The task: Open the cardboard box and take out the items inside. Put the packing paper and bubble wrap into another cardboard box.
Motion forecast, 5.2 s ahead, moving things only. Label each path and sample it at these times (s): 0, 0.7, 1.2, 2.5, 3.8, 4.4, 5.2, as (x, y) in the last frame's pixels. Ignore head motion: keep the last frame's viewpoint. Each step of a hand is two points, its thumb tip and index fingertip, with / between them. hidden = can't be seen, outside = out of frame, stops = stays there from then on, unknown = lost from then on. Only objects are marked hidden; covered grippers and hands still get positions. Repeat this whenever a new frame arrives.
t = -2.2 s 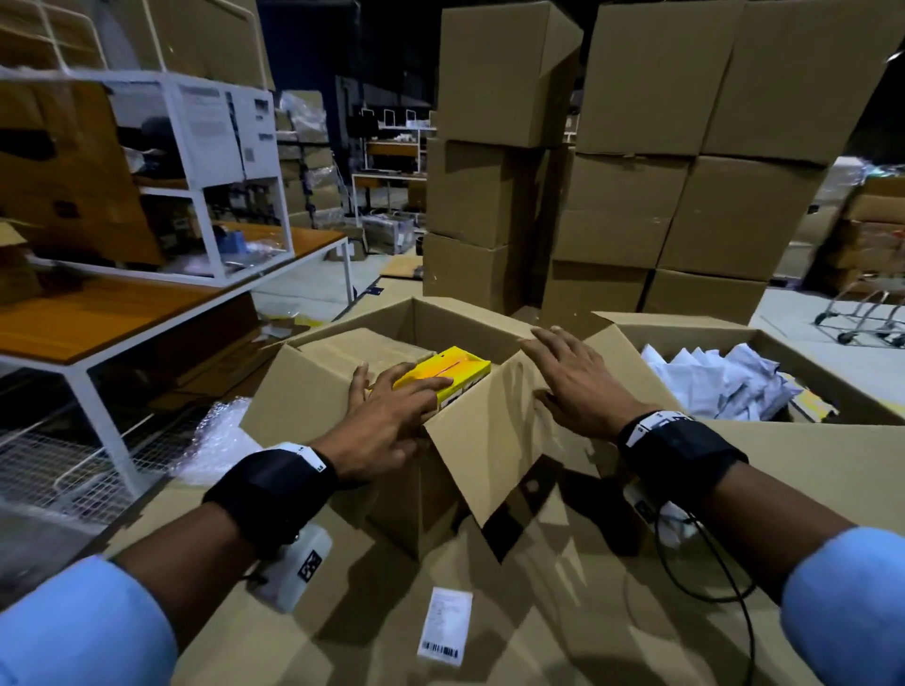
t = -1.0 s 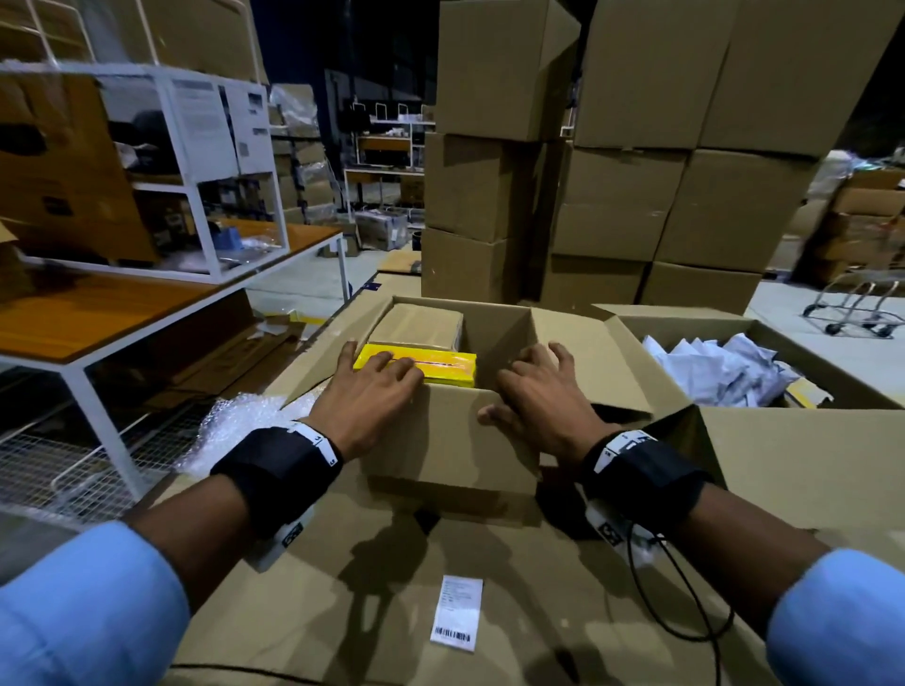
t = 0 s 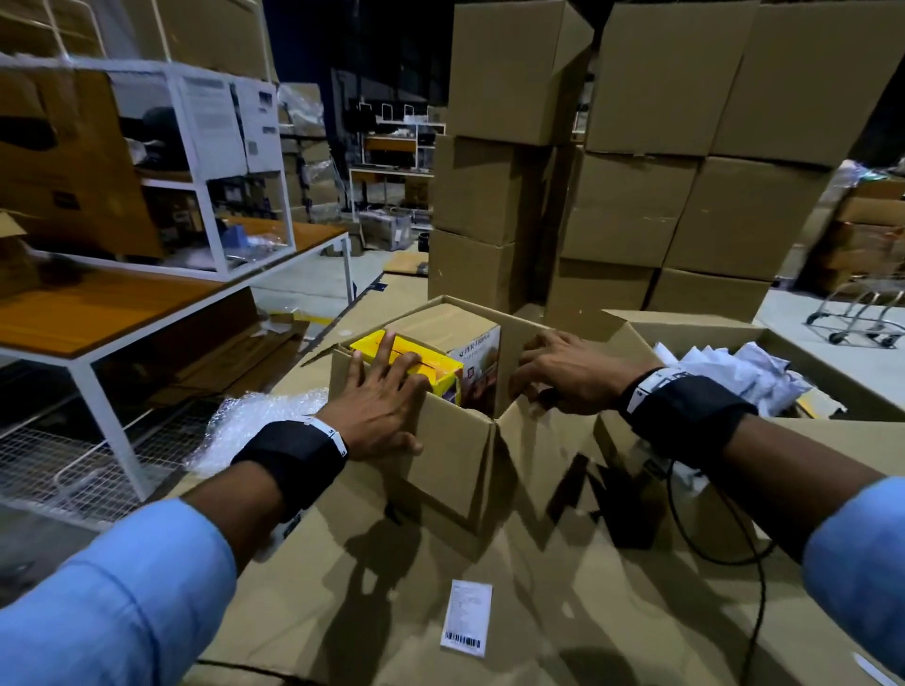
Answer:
open cardboard box with groceries: (450, 406) (443, 408) (431, 393) (469, 414) (470, 434) (476, 438) (459, 431)
left hand: (423, 444)/(425, 380) (477, 436)/(467, 415) (412, 407)/(401, 391) (430, 388)/(413, 380) (421, 426)/(411, 388) (432, 401)/(430, 377) (569, 420)/(552, 372)
right hand: (529, 403)/(502, 393) (497, 405)/(482, 383) (521, 380)/(505, 342) (535, 422)/(546, 395) (545, 481)/(554, 469) (546, 462)/(554, 440) (632, 397)/(631, 366)

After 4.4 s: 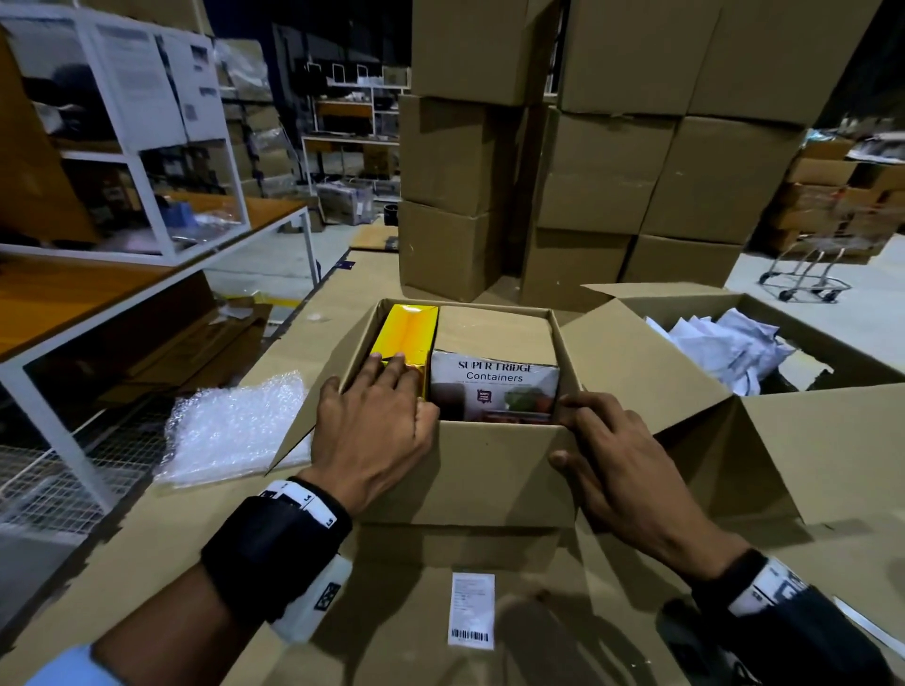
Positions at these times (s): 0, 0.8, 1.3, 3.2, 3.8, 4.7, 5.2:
open cardboard box with groceries: (464, 421) (447, 416) (427, 405) stops
thick bunch of white packing paper: (724, 349) (724, 349) (724, 349) (707, 356) (699, 356) (760, 301) (792, 247)
left hand: (427, 396)/(419, 367) (577, 408)/(552, 355) (816, 391)/(765, 333) (738, 389)/(701, 338) (725, 385)/(689, 346) (774, 350)/(723, 290) (852, 306)/(762, 216)
right hand: (553, 453)/(557, 427) (647, 380)/(639, 345) (844, 298)/(831, 302) (732, 326)/(734, 332) (719, 340)/(733, 342) (789, 275)/(809, 233) (822, 177)/(835, 212)

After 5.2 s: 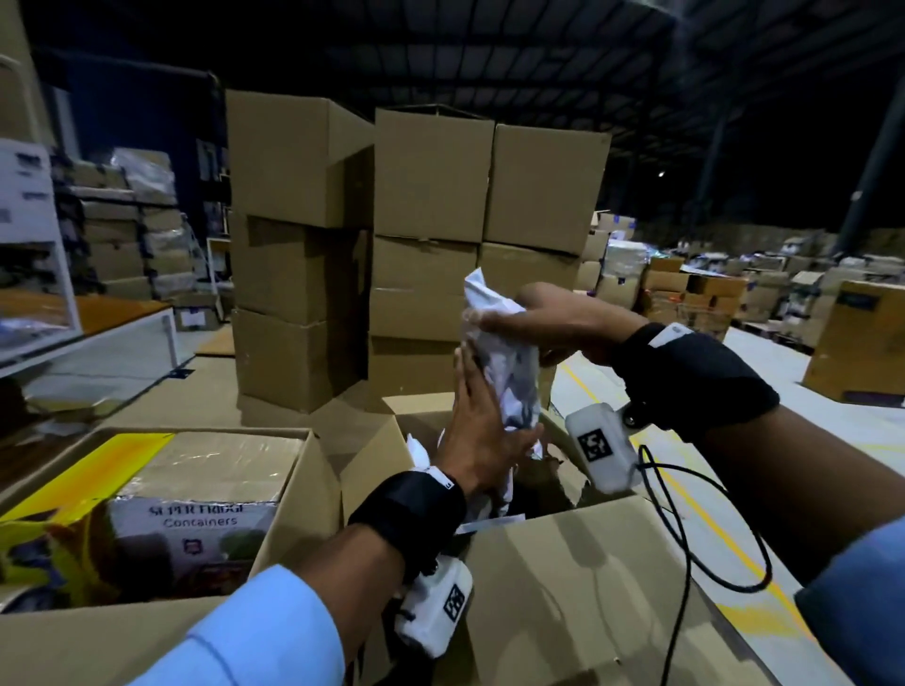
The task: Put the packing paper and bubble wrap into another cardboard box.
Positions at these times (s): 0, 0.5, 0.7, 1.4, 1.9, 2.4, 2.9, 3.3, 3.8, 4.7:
thick bunch of white packing paper: (506, 368) (475, 406) (466, 412) (460, 408) (481, 406) (499, 400) (463, 402) (464, 409) stops
left hand: (547, 427)/(468, 341) (504, 402)/(460, 348) (465, 369)/(455, 355) (417, 373)/(423, 373) (433, 374)/(431, 375) (510, 421)/(476, 376) (439, 380)/(423, 363) (474, 389)/(443, 366) (450, 384)/(435, 360) (450, 384)/(437, 372)
right hand: (473, 313)/(507, 341) (489, 384)/(484, 368) (474, 424)/(471, 375) (456, 427)/(475, 345) (499, 419)/(502, 401) (496, 388)/(492, 361) (491, 404)/(509, 330) (479, 397)/(484, 374) (497, 411)/(492, 381) (490, 424)/(489, 385)

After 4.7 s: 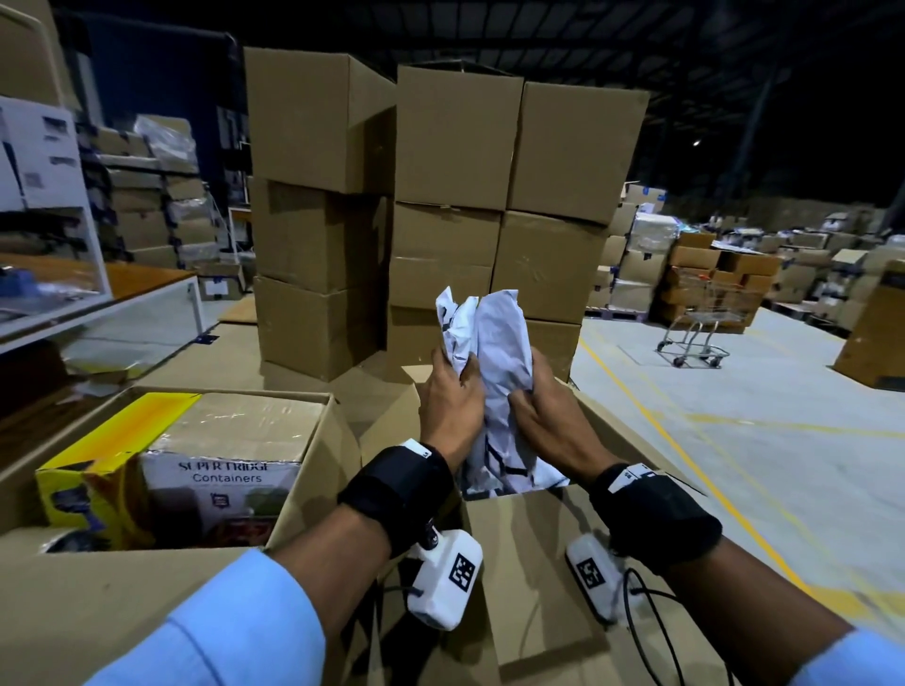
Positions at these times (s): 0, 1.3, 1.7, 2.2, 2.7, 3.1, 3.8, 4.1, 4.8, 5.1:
thick bunch of white packing paper: (491, 382) (239, 265) (146, 391) (211, 414) (209, 409) (227, 443) (242, 482) (250, 488) (248, 504) (242, 502)
left hand: (474, 352)/(460, 340) (281, 257)/(223, 182) (168, 434)/(145, 307) (203, 481)/(194, 355) (209, 462)/(201, 361) (215, 502)/(199, 402) (226, 528)/(259, 502) (241, 534)/(274, 490) (258, 540)/(281, 510) (250, 548)/(276, 541)
right hand: (513, 394)/(513, 354) (271, 332)/(294, 218) (114, 439)/(197, 339) (207, 467)/(245, 369) (198, 446)/(244, 362) (233, 476)/(259, 418) (258, 498)/(258, 438) (257, 465)/(271, 438) (250, 508)/(231, 474) (276, 511)/(235, 513)

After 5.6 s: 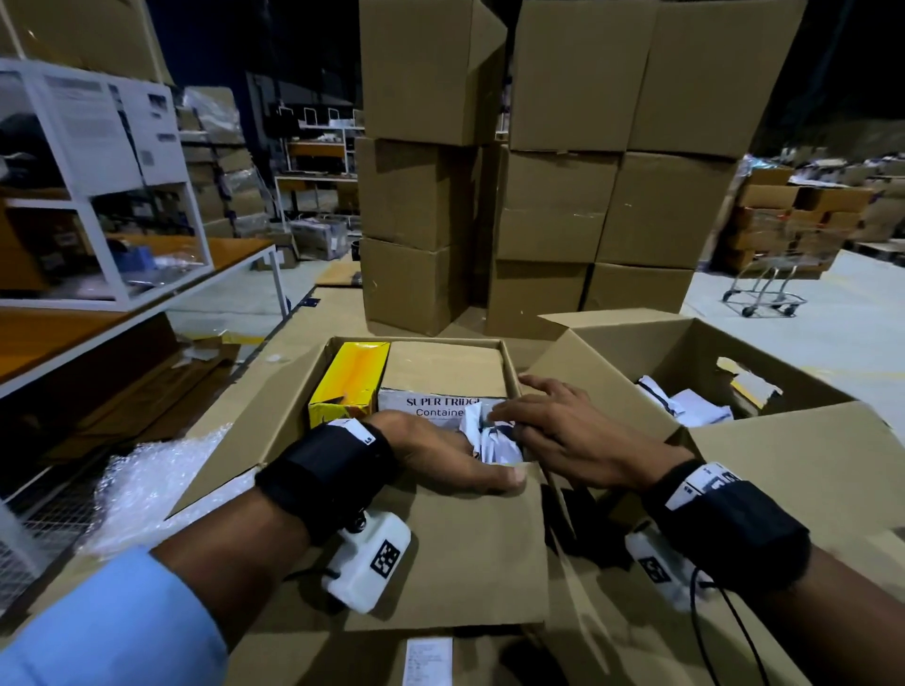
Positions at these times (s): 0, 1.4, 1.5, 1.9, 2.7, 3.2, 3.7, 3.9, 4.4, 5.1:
small bunch of white packing paper: (689, 406) (689, 406) (689, 406) (689, 406) (689, 406) (689, 406) (689, 406) (689, 406) (673, 421) (697, 416)
left hand: (525, 474)/(511, 472) (533, 477)/(493, 434) (530, 474)/(489, 420) (527, 456)/(481, 401) (710, 341)/(671, 260) (720, 360)/(675, 327) (687, 386)/(645, 355) (686, 388)/(643, 356) (683, 391)/(643, 357) (697, 393)/(656, 377)
right hand: (517, 427)/(488, 420) (510, 421)/(483, 426) (510, 419)/(484, 420) (517, 422)/(491, 400) (692, 300)/(664, 262) (721, 321)/(702, 318) (660, 370)/(634, 361) (661, 389)/(626, 374) (675, 424)/(628, 405) (710, 429)/(673, 414)

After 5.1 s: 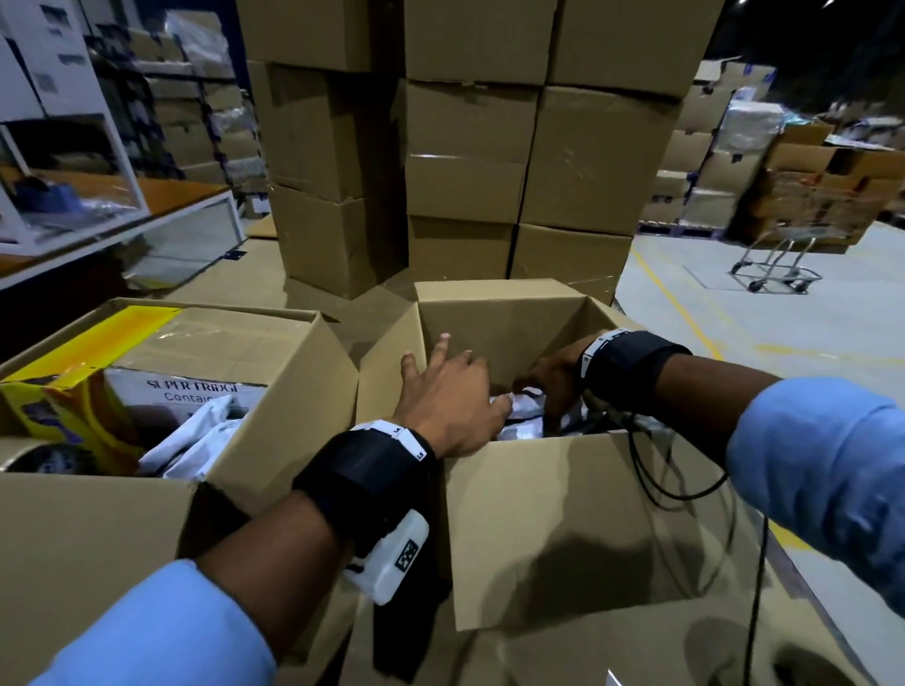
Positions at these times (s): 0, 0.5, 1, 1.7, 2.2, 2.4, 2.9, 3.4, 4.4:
small bunch of white packing paper: (530, 416) (525, 419) (526, 370) (493, 286) (498, 294) (500, 280) (487, 169) (10, 182) outside
left hand: (509, 392)/(483, 367) (505, 391)/(483, 370) (514, 395)/(475, 343) (504, 311)/(466, 290) (526, 320)/(483, 274) (522, 309)/(498, 247) (523, 267)/(446, 125) (207, 301)/(78, 119) (88, 431)/(93, 343)
right hand: (552, 431)/(529, 408) (541, 423)/(509, 384) (543, 338)/(511, 323) (547, 242)/(580, 195) (501, 295)/(522, 201) (476, 278)/(547, 182) (469, 105)/(496, 84) (18, 119)/(158, 90) outside/(71, 321)

